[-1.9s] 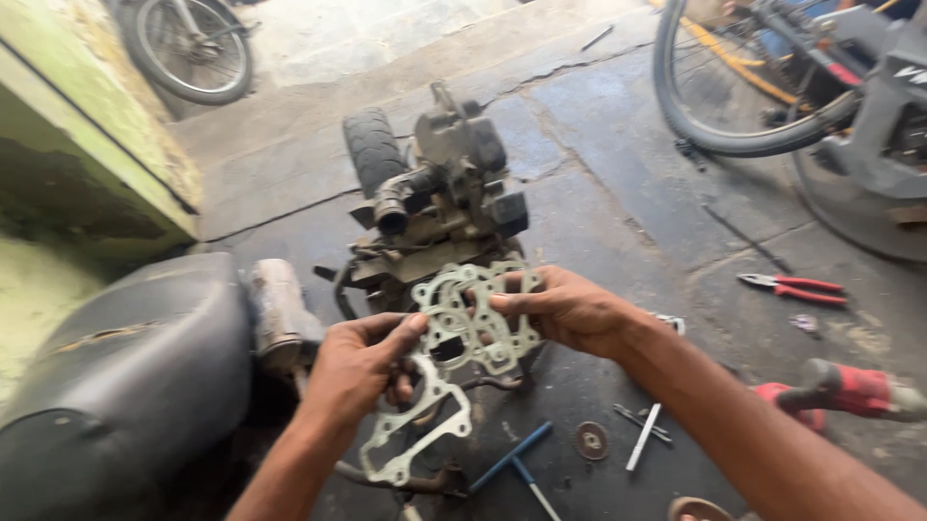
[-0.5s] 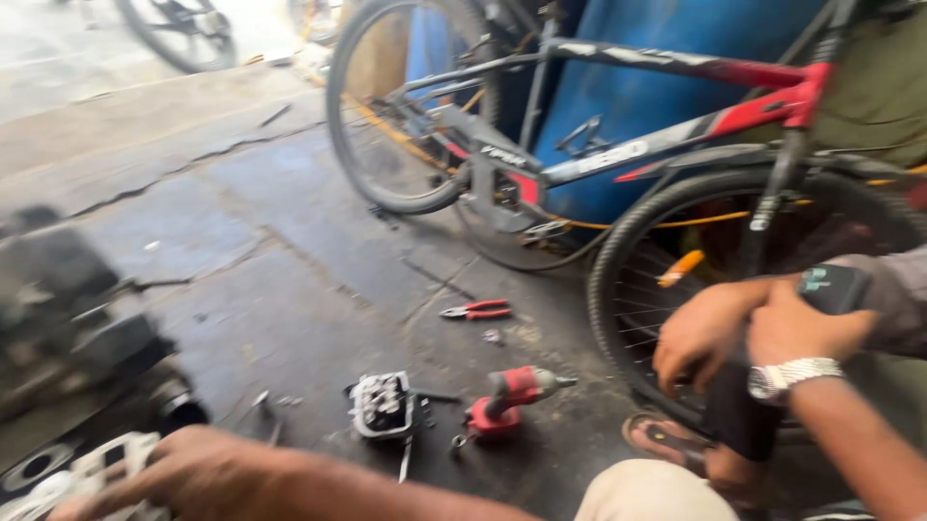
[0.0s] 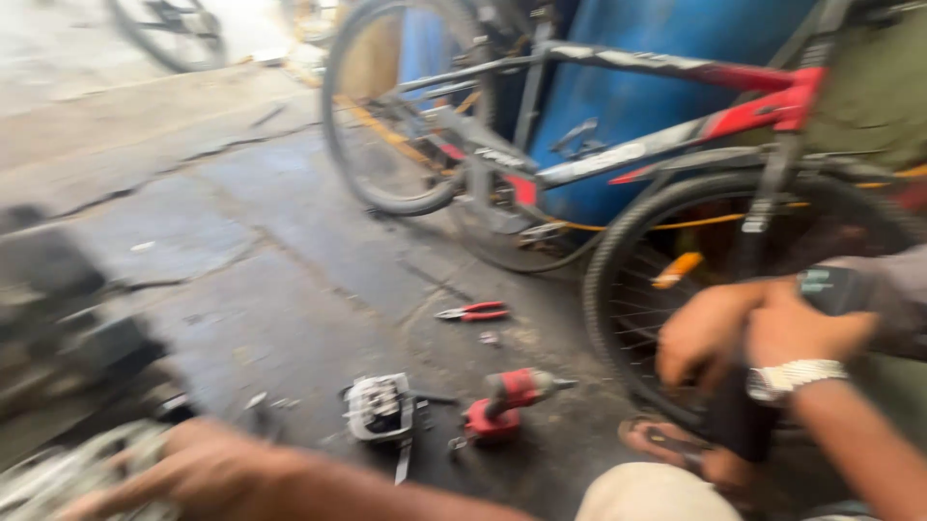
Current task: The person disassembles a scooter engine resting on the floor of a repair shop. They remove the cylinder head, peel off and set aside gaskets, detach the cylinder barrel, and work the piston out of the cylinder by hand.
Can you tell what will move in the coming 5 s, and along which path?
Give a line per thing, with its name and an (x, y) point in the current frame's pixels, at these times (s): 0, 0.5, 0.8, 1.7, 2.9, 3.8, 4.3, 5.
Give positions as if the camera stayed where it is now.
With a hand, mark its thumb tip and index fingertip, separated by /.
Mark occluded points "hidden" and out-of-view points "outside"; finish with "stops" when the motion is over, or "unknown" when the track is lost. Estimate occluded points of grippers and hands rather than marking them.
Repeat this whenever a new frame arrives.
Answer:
bunch of pale metal gaskets: (87, 478) (207, 358) (353, 340) (350, 338) (359, 330) stops
left hand: (9, 447)/(38, 445) outside outside outside outside outside outside outside
right hand: (113, 467)/(113, 470) (194, 347)/(197, 348) (346, 337)/(344, 333) (359, 344)/(356, 345) (165, 437)/(187, 490) outside outside/(51, 518) outside/(44, 506)

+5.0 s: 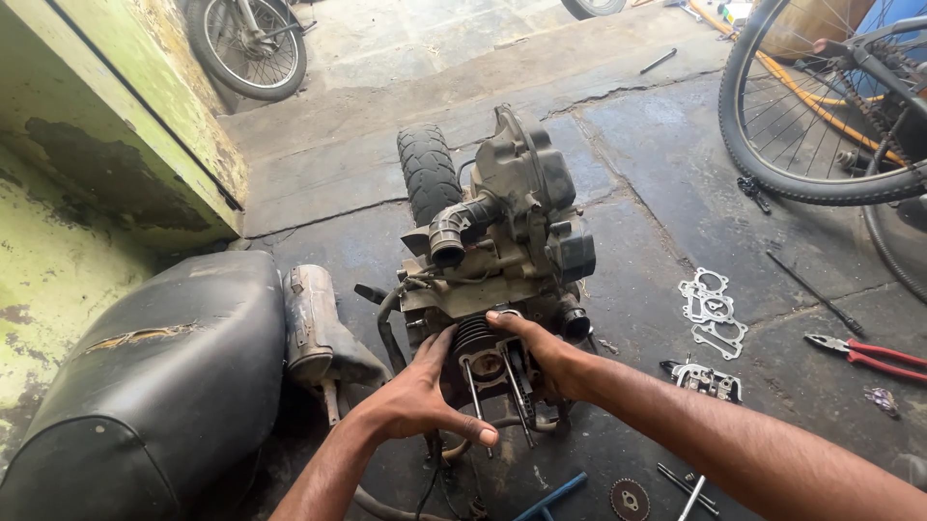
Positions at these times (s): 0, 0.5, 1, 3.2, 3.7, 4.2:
finned cylinder barrel: (485, 350) (484, 348) (490, 348) (537, 365) stops
left hand: (483, 441)/(444, 330) (518, 354)/(433, 332) (486, 321)/(438, 330) unknown
right hand: (497, 315)/(497, 339) (487, 318)/(476, 353) (490, 312)/(476, 350) (575, 310)/(559, 333) (770, 417)/(710, 404) (621, 331)/(601, 345)

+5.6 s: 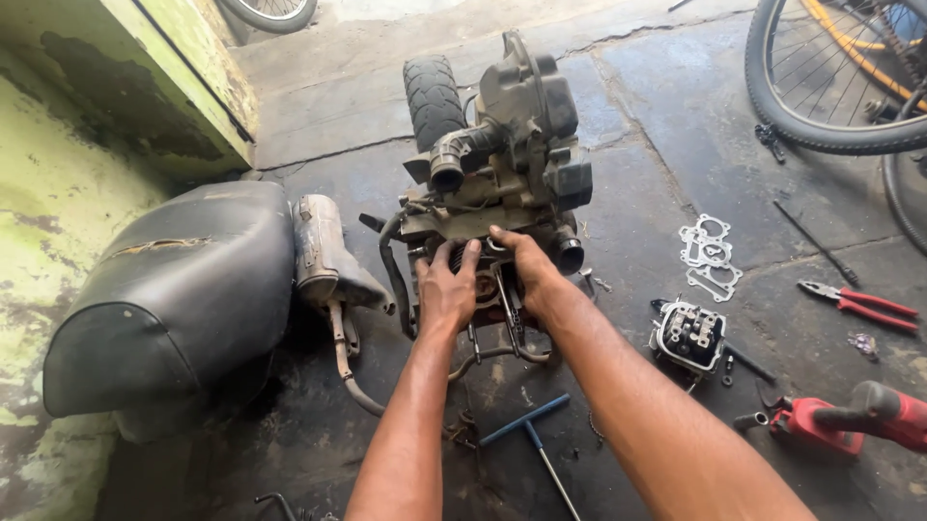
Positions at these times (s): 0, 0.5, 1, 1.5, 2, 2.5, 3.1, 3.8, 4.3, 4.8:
finned cylinder barrel: (479, 272) (487, 277) (490, 280) (493, 285) (506, 310) (492, 307) (487, 313) (490, 332) (486, 343) (480, 343)
single metal head gasket: (488, 287) (496, 290) (498, 294) (504, 310) (511, 329) (499, 326) (491, 331) (492, 352) (490, 361) (485, 363)
left hand: (473, 243)/(455, 239) (479, 240)/(456, 239) (472, 241)/(452, 241) (470, 246)/(451, 242) (474, 260)/(452, 256) (476, 262)/(457, 262) (475, 277)/(460, 280) (465, 315)/(448, 284) (467, 367)/(462, 291) (478, 365)/(454, 298)
right hand: (490, 228)/(477, 251) (490, 227)/(479, 248) (494, 232)/(479, 263) (506, 247)/(487, 265) (508, 251)/(482, 285) (500, 252)/(477, 293) (506, 261)/(484, 307) (518, 280)/(489, 317) (517, 293)/(490, 334) (518, 304)/(491, 339)

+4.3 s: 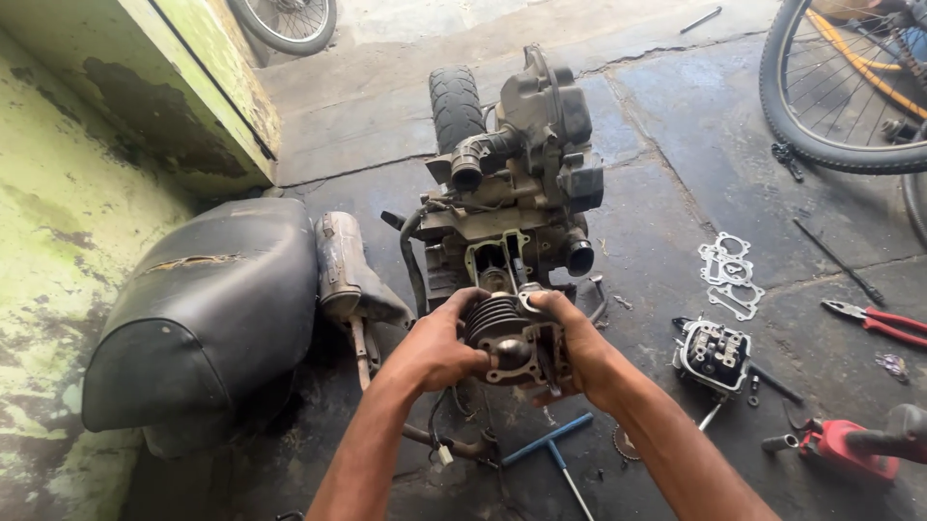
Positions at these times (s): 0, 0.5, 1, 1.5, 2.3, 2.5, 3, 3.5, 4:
long dark cam chain guide: (547, 370) (546, 375) (539, 358) (532, 358) (542, 390) (534, 387) (536, 382) (535, 370) (535, 371)
left hand: (491, 366)/(483, 293) (502, 363)/(477, 299) (547, 373)/(542, 409) (537, 368)/(550, 402) (565, 431)/(560, 468) (495, 362)/(479, 379) (484, 329)/(473, 316) (516, 350)/(498, 323) (519, 349)/(510, 320)
right hand: (539, 294)/(511, 336) (541, 303)/(512, 341) (540, 296)/(506, 337) (535, 296)/(506, 343) (535, 286)/(497, 321) (554, 286)/(509, 320) (563, 292)/(518, 313) (563, 324)/(521, 317) (566, 349)/(546, 346)

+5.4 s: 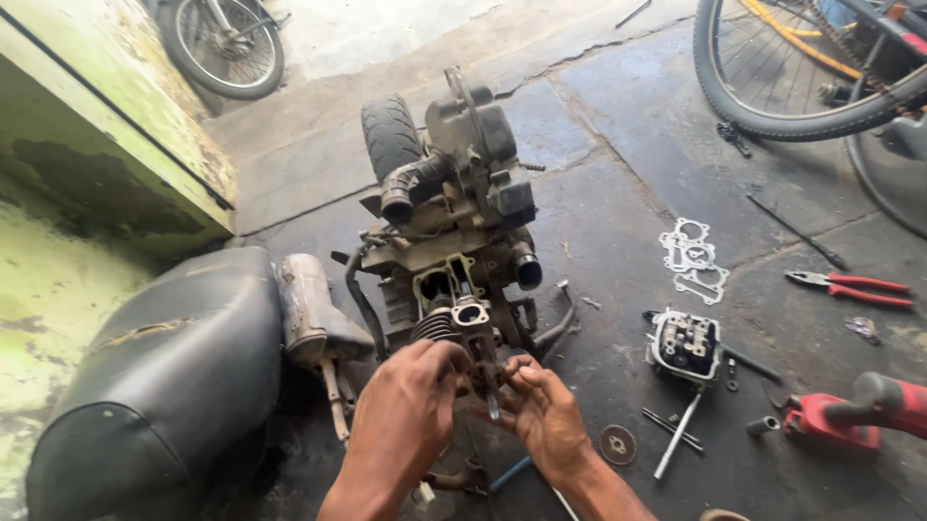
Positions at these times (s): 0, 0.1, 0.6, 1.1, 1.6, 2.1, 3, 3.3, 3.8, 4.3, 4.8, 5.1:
finned cylinder barrel: (455, 344) (457, 346) (456, 331) (445, 354) (455, 349) (449, 349) (469, 373) (467, 374) (497, 416) (449, 415) (410, 396) (384, 375)
single metal head gasket: (472, 370) (474, 372) (518, 405) (712, 289) (675, 287) (640, 286) stops
long dark cam chain guide: (490, 388) (491, 389) (488, 391) (487, 392) (485, 390) (484, 387) (494, 425) (493, 434) (480, 520) outside (433, 479) (406, 473)
left hand: (455, 373)/(457, 363) (455, 387)/(458, 374) (492, 383)/(487, 362) (699, 306)/(679, 278) (447, 333)/(417, 290) (457, 393)/(425, 310) (440, 408)/(438, 328) (441, 397)/(432, 333) (462, 451)/(442, 375) (400, 432)/(393, 362) (378, 410)/(362, 346) (343, 393)/(327, 331)
right hand: (525, 370)/(510, 371) (526, 369)/(510, 373) (542, 360)/(510, 360) (514, 440)/(492, 437) (517, 347)/(488, 348) (514, 330)/(474, 354) (505, 358)/(483, 362) (501, 361)/(480, 370) (511, 377)/(499, 395) (481, 396)/(437, 438) (456, 432)/(430, 426) (420, 502)/(405, 450)

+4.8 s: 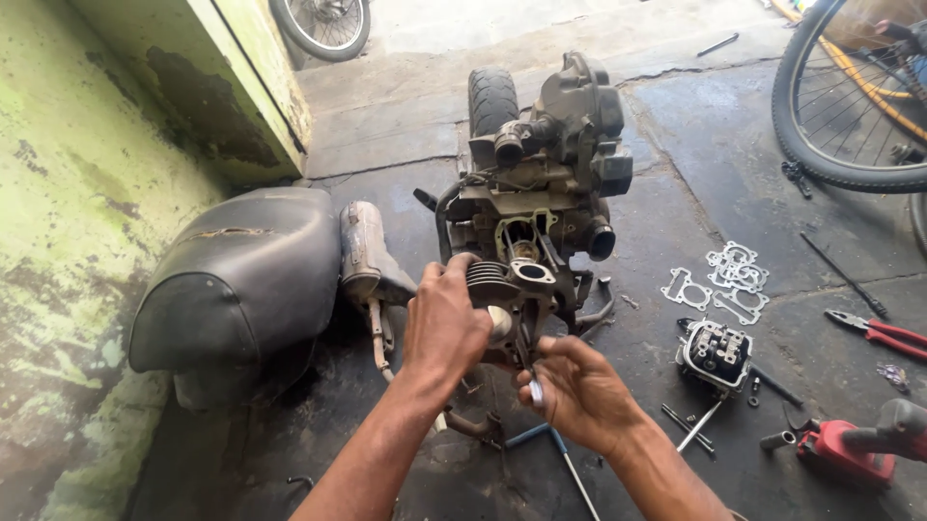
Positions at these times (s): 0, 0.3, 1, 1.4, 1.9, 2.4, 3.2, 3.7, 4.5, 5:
finned cylinder barrel: (504, 307) (480, 288) (410, 275) (453, 282) (476, 305) (521, 342) (580, 309) (600, 306) (580, 310) (583, 298)
long dark cam chain guide: (529, 368) (495, 367) (466, 340) hidden hidden hidden (565, 412) stops
left hand: (476, 312)/(468, 257) (444, 294)/(437, 240) (391, 281)/(360, 244) (435, 294)/(408, 246) (452, 299)/(435, 270) (510, 323)/(470, 324) (551, 310)/(531, 268) (579, 307)/(545, 264) (563, 258)/(520, 298) (546, 247)/(555, 307)
right hand: (542, 343)/(510, 342) (499, 397)/(482, 360) (491, 393)/(503, 393) (495, 369)/(495, 370) (539, 339)/(509, 358) (577, 307)/(513, 335) (652, 294)/(591, 296) (681, 277)/(616, 273) (636, 266)/(582, 289) (644, 265)/(589, 294)

